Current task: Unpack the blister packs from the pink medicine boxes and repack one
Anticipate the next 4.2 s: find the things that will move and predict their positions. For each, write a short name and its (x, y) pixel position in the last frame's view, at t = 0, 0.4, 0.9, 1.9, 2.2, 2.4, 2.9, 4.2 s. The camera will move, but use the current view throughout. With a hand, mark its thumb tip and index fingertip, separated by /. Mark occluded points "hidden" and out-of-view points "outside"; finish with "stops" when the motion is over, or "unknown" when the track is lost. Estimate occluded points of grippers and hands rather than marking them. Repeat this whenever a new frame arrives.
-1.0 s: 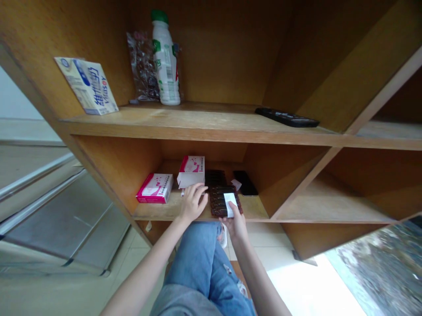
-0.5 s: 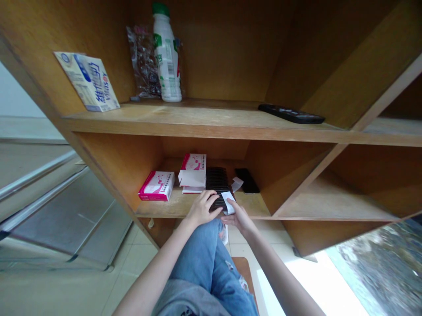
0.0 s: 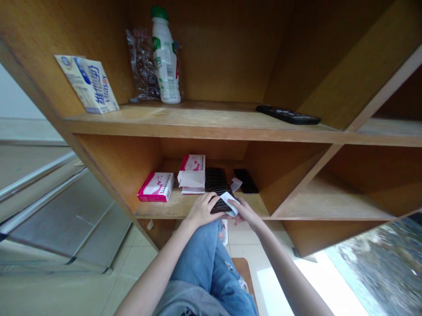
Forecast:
blister tray of brown vials: (221, 203) (219, 195) (219, 193) (219, 193) (220, 193) (219, 192) stops
folded white paper leaflet: (229, 203) (226, 198) (236, 202) (237, 194) (236, 198) stops
pink and white medicine box: (156, 186) (156, 186) (156, 186) (156, 186) (156, 186) (156, 186) (158, 187) (165, 206)
left hand: (223, 213)/(221, 199) (218, 204)/(216, 195) (217, 202)/(216, 191) (217, 201)/(215, 190) (217, 200)/(215, 189) (216, 200)/(215, 192) (160, 194)/(155, 185) (166, 225)/(161, 218)
right hand: (227, 199)/(229, 197) (223, 193)/(224, 194) (235, 196)/(233, 196) (240, 190)/(245, 186) (241, 193)/(245, 187) (231, 198)/(232, 193) (181, 200)/(176, 197) (174, 217)/(177, 199)

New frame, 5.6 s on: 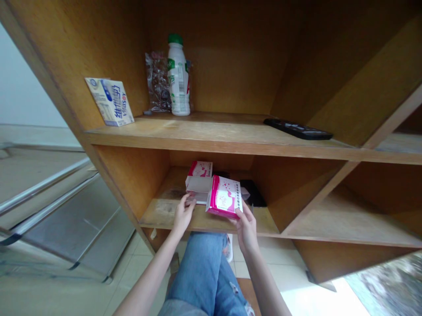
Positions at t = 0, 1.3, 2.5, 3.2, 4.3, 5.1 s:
pink and white medicine box: (224, 197) (230, 194) (234, 191) (227, 190) (227, 201) (228, 201)
left hand: (196, 199)/(194, 194) (208, 200)/(205, 188) (204, 198)/(202, 193) (210, 200)/(205, 190) (218, 208)/(214, 201) unknown
right hand: (236, 208)/(238, 196) (239, 210)/(243, 197) (244, 206)/(247, 194) (233, 204)/(238, 191) (232, 210)/(241, 198) (232, 222)/(241, 198)

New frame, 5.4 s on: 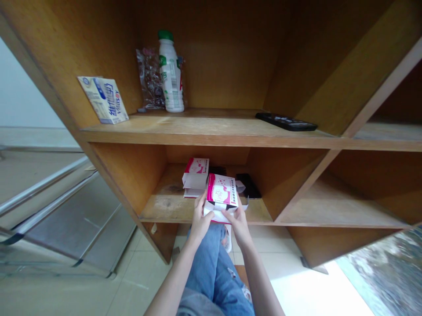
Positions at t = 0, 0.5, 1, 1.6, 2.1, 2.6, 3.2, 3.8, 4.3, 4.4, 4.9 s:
pink and white medicine box: (222, 194) (220, 195) (221, 197) (225, 195) (222, 189) (222, 180) (212, 168) (197, 163) stops
blister tray of brown vials: hidden (219, 207) (221, 207) hidden hidden (220, 209) (215, 211) (221, 213) (225, 225) (226, 221) (224, 220)
folded white paper leaflet: hidden (219, 207) (221, 207) hidden hidden (223, 209) (223, 216) (230, 219) (226, 228) (227, 225) (227, 219)
left hand: (211, 211)/(207, 190) (204, 205)/(204, 194) (200, 198)/(206, 198) (215, 200)/(208, 193) (213, 198)/(201, 186) (214, 196)/(200, 180) (201, 176)/(191, 168) (193, 157)/(192, 163) (193, 179)/(194, 175) (210, 213)/(211, 203) (221, 231)/(223, 217)
right hand: (224, 210)/(234, 190) (227, 210)/(232, 192) (240, 206)/(234, 193) (229, 213)/(239, 199) (224, 212)/(223, 210) (222, 212)/(217, 210) (223, 218)/(216, 212) (230, 220)/(221, 215) (226, 227)/(229, 224) (226, 224)/(228, 223) (229, 220)/(228, 224)

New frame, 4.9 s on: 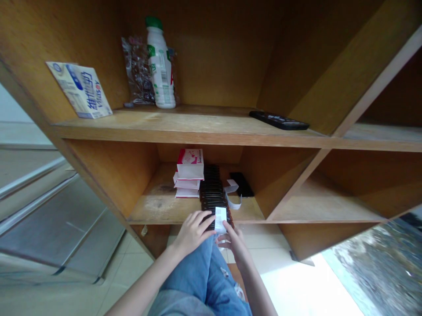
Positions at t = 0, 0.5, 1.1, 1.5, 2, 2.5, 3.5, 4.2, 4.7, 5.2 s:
blister tray of brown vials: (217, 220) (216, 218) (214, 211) (213, 206) stops
folded white paper leaflet: (220, 219) (219, 219) (217, 217) (219, 228) (243, 216) (234, 205) hidden (237, 202) stops
left hand: (214, 232)/(216, 217) (210, 231)/(215, 216) (206, 220)/(211, 206) (210, 220)/(212, 206) (209, 220)/(211, 205) (209, 219)/(207, 202) (208, 216)/(205, 205) (207, 216)/(206, 205) (204, 215)/(201, 203) (203, 209)/(201, 206)
right hand: (221, 220)/(221, 223) (220, 221)/(228, 217) (216, 219)/(225, 212) (219, 232)/(227, 225) (246, 217)/(252, 212) (238, 208)/(241, 207) unknown

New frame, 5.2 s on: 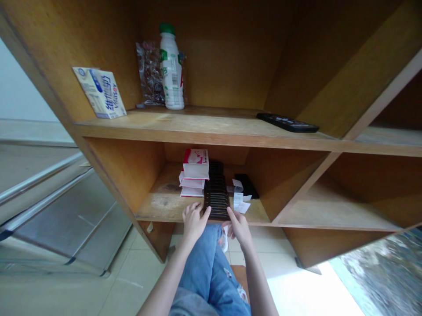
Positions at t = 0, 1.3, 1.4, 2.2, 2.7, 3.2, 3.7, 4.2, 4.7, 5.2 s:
blister tray of brown vials: (216, 206) (219, 193) (219, 194) (218, 197) (219, 205) (220, 202) (217, 196) stops
left hand: (208, 208)/(206, 205) (211, 201)/(207, 192) (211, 201)/(206, 192) (209, 208)/(205, 194) (207, 209)/(206, 199) (209, 208)/(205, 196) (209, 201)/(205, 195) (208, 199)/(204, 200) (207, 204)/(204, 193) (209, 203)/(205, 199)
right hand: (228, 207)/(225, 212) (229, 204)/(230, 196) (227, 203)/(229, 195) (228, 209)/(230, 197) (231, 213)/(229, 197) (228, 210)/(229, 195) (226, 203)/(226, 200) (227, 201)/(227, 206) (227, 208)/(227, 198) (228, 204)/(225, 203)

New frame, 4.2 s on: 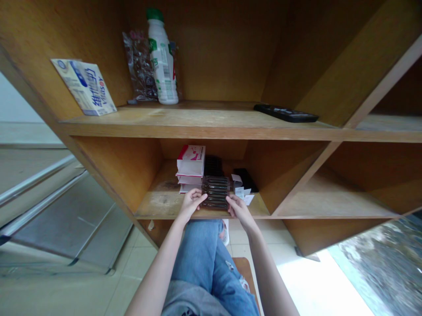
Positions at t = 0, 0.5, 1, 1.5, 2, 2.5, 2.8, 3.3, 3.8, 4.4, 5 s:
blister tray of brown vials: (216, 192) (216, 193) (216, 194) (215, 197) (210, 198) (210, 199) (210, 198) (210, 196) (210, 198) (214, 196) (215, 198)
folded white paper leaflet: (244, 196) (244, 196) (244, 196) (244, 196) (244, 196) (244, 198) (242, 199) (214, 225) (212, 203) (216, 204) (221, 201)
left hand: (207, 195)/(203, 196) (206, 200)/(203, 190) (208, 199)/(204, 195) (207, 197)/(202, 197) (204, 195)/(200, 190) (204, 196)/(200, 189) (204, 196)/(200, 189) (203, 195)/(199, 188) (203, 196)/(199, 188) (208, 195)/(200, 187) (210, 198)/(201, 191)
right hand: (226, 196)/(226, 201) (226, 203)/(226, 193) (227, 199)/(224, 198) (226, 201)/(222, 203) (223, 198)/(220, 202) (249, 203)/(253, 199) (245, 205)/(247, 210) (216, 227)/(215, 221) (215, 215)/(222, 212) (218, 212)/(225, 206) (220, 208)/(223, 203)

